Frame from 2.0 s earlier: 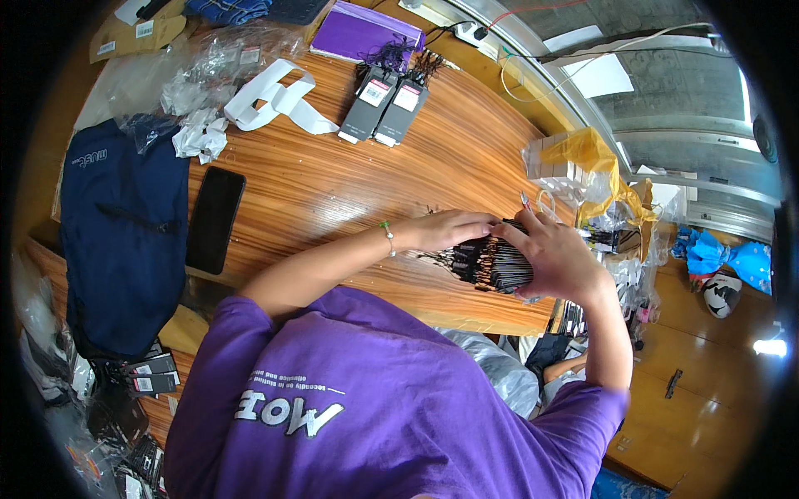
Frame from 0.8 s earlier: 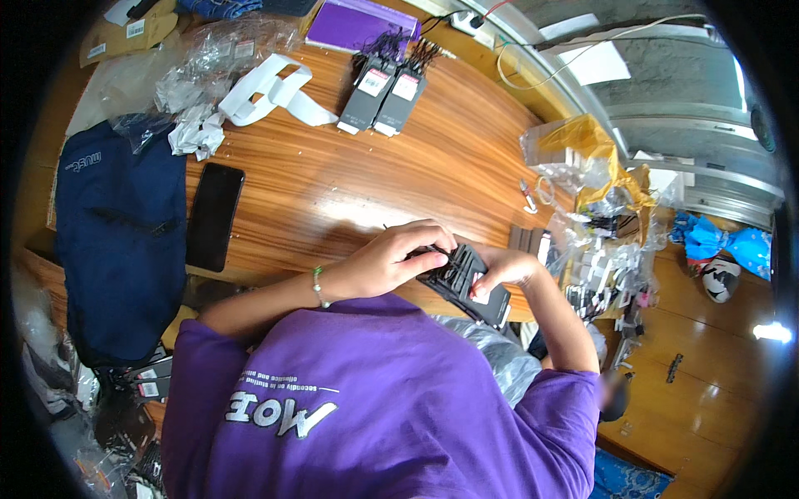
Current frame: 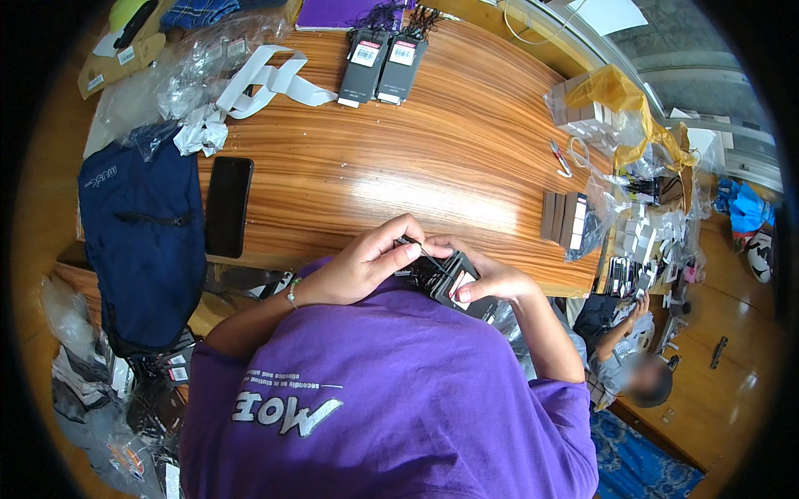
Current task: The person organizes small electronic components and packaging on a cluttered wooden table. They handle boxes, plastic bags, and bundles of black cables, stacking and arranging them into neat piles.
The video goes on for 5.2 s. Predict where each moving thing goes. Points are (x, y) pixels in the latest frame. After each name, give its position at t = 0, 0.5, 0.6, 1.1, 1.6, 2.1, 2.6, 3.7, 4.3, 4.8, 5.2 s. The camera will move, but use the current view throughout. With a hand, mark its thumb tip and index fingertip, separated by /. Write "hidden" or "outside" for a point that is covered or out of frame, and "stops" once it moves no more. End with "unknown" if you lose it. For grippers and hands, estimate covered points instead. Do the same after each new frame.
large bundle of black hang tags with strings: (452, 279) (461, 277) (479, 263) (523, 256) (518, 258) (438, 296) (490, 251) (559, 175) (577, 112) (524, 92) (477, 86)
left hand: (422, 252)/(418, 257) (391, 269)/(404, 254) (396, 240)/(420, 210) (506, 207)/(523, 203) (486, 191)/(505, 192) (424, 263)/(434, 272) (405, 206)/(414, 180) (503, 204)/(497, 156) (502, 316)/(525, 214) (421, 86)/(482, 53) (332, 87)/(416, 35)
right hand: (460, 304)/(427, 244) (465, 314)/(440, 242) (485, 301)/(465, 231) (560, 295)/(505, 230) (548, 312)/(489, 220) (449, 340)/(424, 264) (496, 268)/(467, 215) (589, 222)/(534, 150) (611, 149)/(552, 76) (558, 144)/(488, 62) (521, 150)/(455, 60)

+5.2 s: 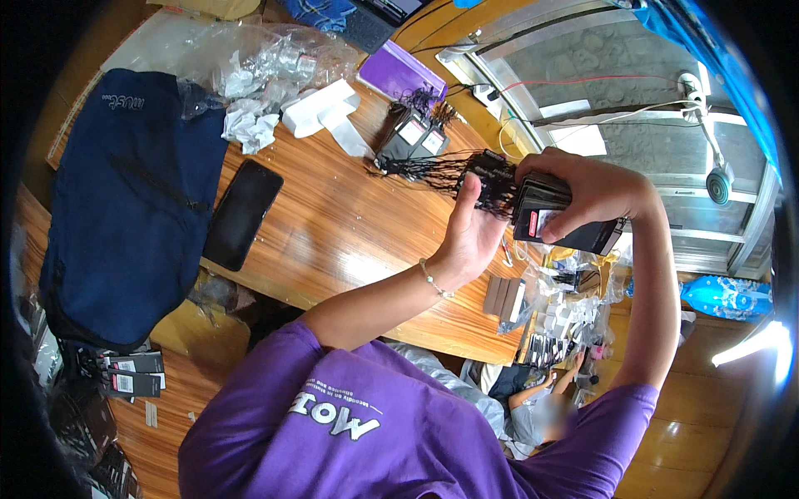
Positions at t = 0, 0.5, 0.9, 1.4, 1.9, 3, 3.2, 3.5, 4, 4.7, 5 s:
large bundle of black hang tags with strings: (539, 207) (536, 220) (528, 249) (446, 250) (395, 260) (403, 249) (400, 246) (396, 245) (399, 247) (397, 253) (397, 259)
small stack of black hang tags with strings: (427, 150) (427, 150) (427, 150) (427, 150) (427, 150) (406, 155) (407, 155) (413, 154) (432, 164) (434, 162) (504, 175)
left hand: (463, 171)/(508, 159) (453, 145)/(474, 160) (483, 121)/(499, 147) (511, 171)/(498, 193) (453, 188)/(441, 212) (412, 201)/(404, 227) (413, 200)/(406, 226) (410, 198)/(405, 225) (415, 199)/(408, 226) (416, 203)/(410, 229) (433, 205)/(428, 230)
right hand: (553, 245)/(522, 184) (551, 255)/(527, 191) (521, 283)/(531, 225) (403, 273)/(445, 233) (353, 299)/(418, 227) (407, 137)/(407, 141) (407, 137)/(405, 135) (414, 140)/(411, 138) (420, 184)/(448, 151) (422, 181)/(439, 155) (477, 175)/(467, 144)

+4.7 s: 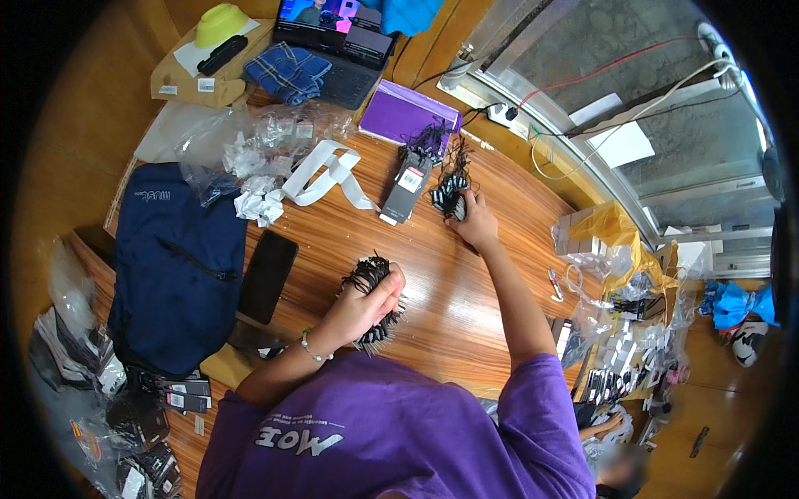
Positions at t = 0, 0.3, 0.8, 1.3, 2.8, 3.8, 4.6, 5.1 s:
large bundle of black hang tags with strings: (377, 321) (382, 325) (434, 337) (436, 334) (416, 308) (454, 337) (457, 353) (448, 354)
small stack of black hang tags with strings: (456, 203) (521, 212) (562, 182) (516, 215) (461, 357) hidden hidden hidden
left hand: (396, 270)/(393, 296) (417, 269)/(414, 295) (470, 262)/(468, 288) (452, 242)/(464, 265) (472, 218)/(458, 255) (549, 259)/(492, 285) (551, 244)/(489, 275) (555, 274)/(493, 293)
right hand: (449, 224)/(465, 193) (495, 215)/(486, 179) (529, 209)/(506, 171) (476, 237)/(464, 206) (459, 365)/(482, 314) (432, 353)/(507, 328) (443, 364)/(521, 346) (471, 326)/(514, 300)

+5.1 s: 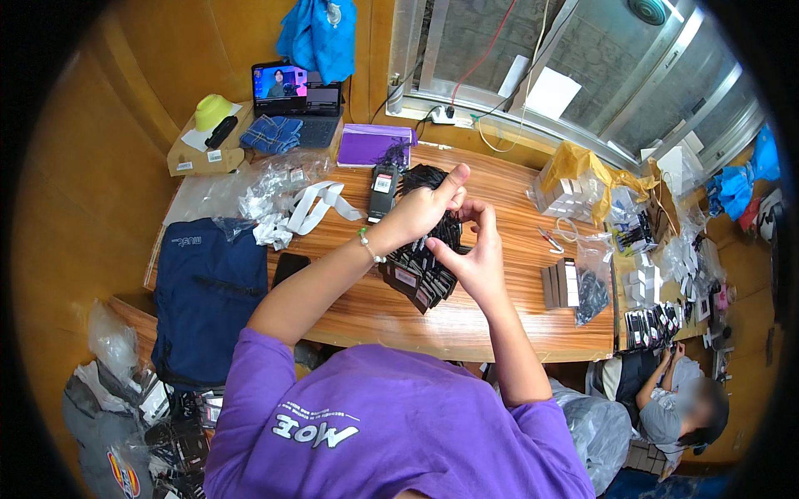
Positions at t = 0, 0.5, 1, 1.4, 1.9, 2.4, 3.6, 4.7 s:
left hand: (462, 164)/(439, 209) (464, 164)/(442, 208) (462, 172)/(439, 213) (462, 171)/(440, 214) (468, 168)/(441, 209) (471, 166)/(441, 206) (458, 175)/(432, 213) (480, 235)/(443, 248)
right hand: (432, 241)/(461, 211) (442, 233)/(453, 229) (450, 228)/(454, 228) (451, 227)/(456, 227) (451, 244)/(449, 239) (450, 253)/(448, 245) (458, 233)/(460, 222) (510, 206)/(512, 197)

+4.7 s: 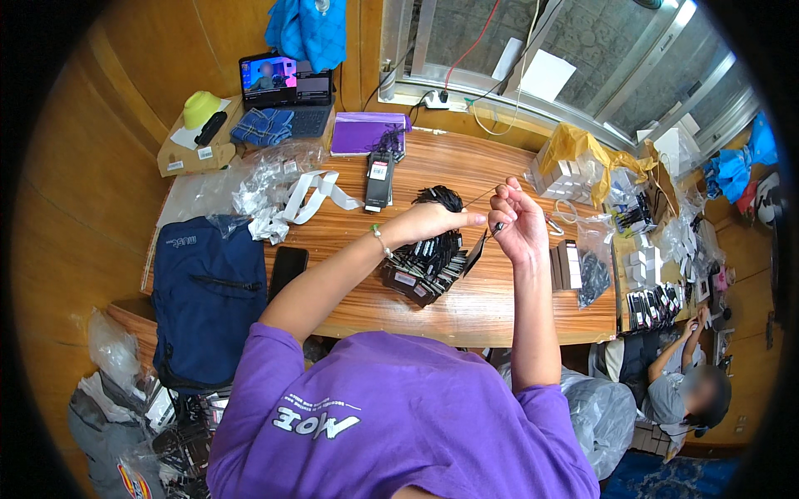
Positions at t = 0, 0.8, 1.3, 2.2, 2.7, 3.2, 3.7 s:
left hand: (482, 219)/(444, 234) (478, 222)/(453, 248) (456, 208)/(453, 239) (456, 196)/(445, 223) (463, 194)/(446, 226) (467, 202)/(456, 234) (464, 203)/(457, 236)
right hand: (512, 189)/(514, 179) (463, 187)/(462, 176) (457, 208)/(455, 193) (463, 235)/(465, 237) (469, 240)/(470, 240) (476, 228)/(487, 225) (465, 237)/(475, 232)

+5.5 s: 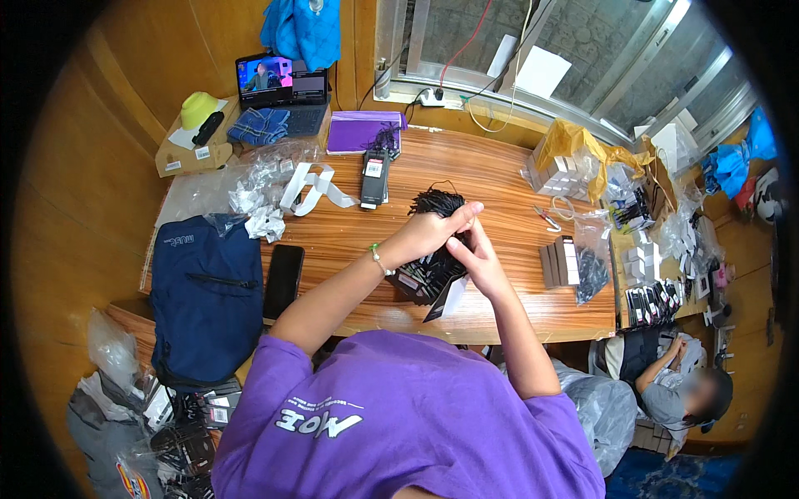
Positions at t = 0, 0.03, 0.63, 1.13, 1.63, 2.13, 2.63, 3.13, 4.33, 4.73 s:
large bundle of black hang tags with strings: (427, 272) (428, 272) (429, 257) (432, 260) (430, 261) (432, 266) (427, 257) (425, 260) (388, 302) (386, 281)
left hand: (473, 209)/(457, 235) (471, 209)/(456, 236) (482, 194)/(476, 201) (482, 199)/(487, 197) (491, 212)/(509, 205) (507, 204)/(498, 202) (481, 171)/(455, 206) (474, 168)/(457, 203) (457, 274)/(447, 276) (423, 219)/(407, 241)
right hand: (452, 238)/(453, 207) (455, 237)/(453, 210) (460, 230)/(474, 217) (457, 232)/(481, 191) (439, 235)/(455, 179) (443, 237)/(438, 191) (449, 223)/(447, 207) (445, 216)/(441, 195) (468, 265)/(440, 241) (439, 189)/(431, 183)

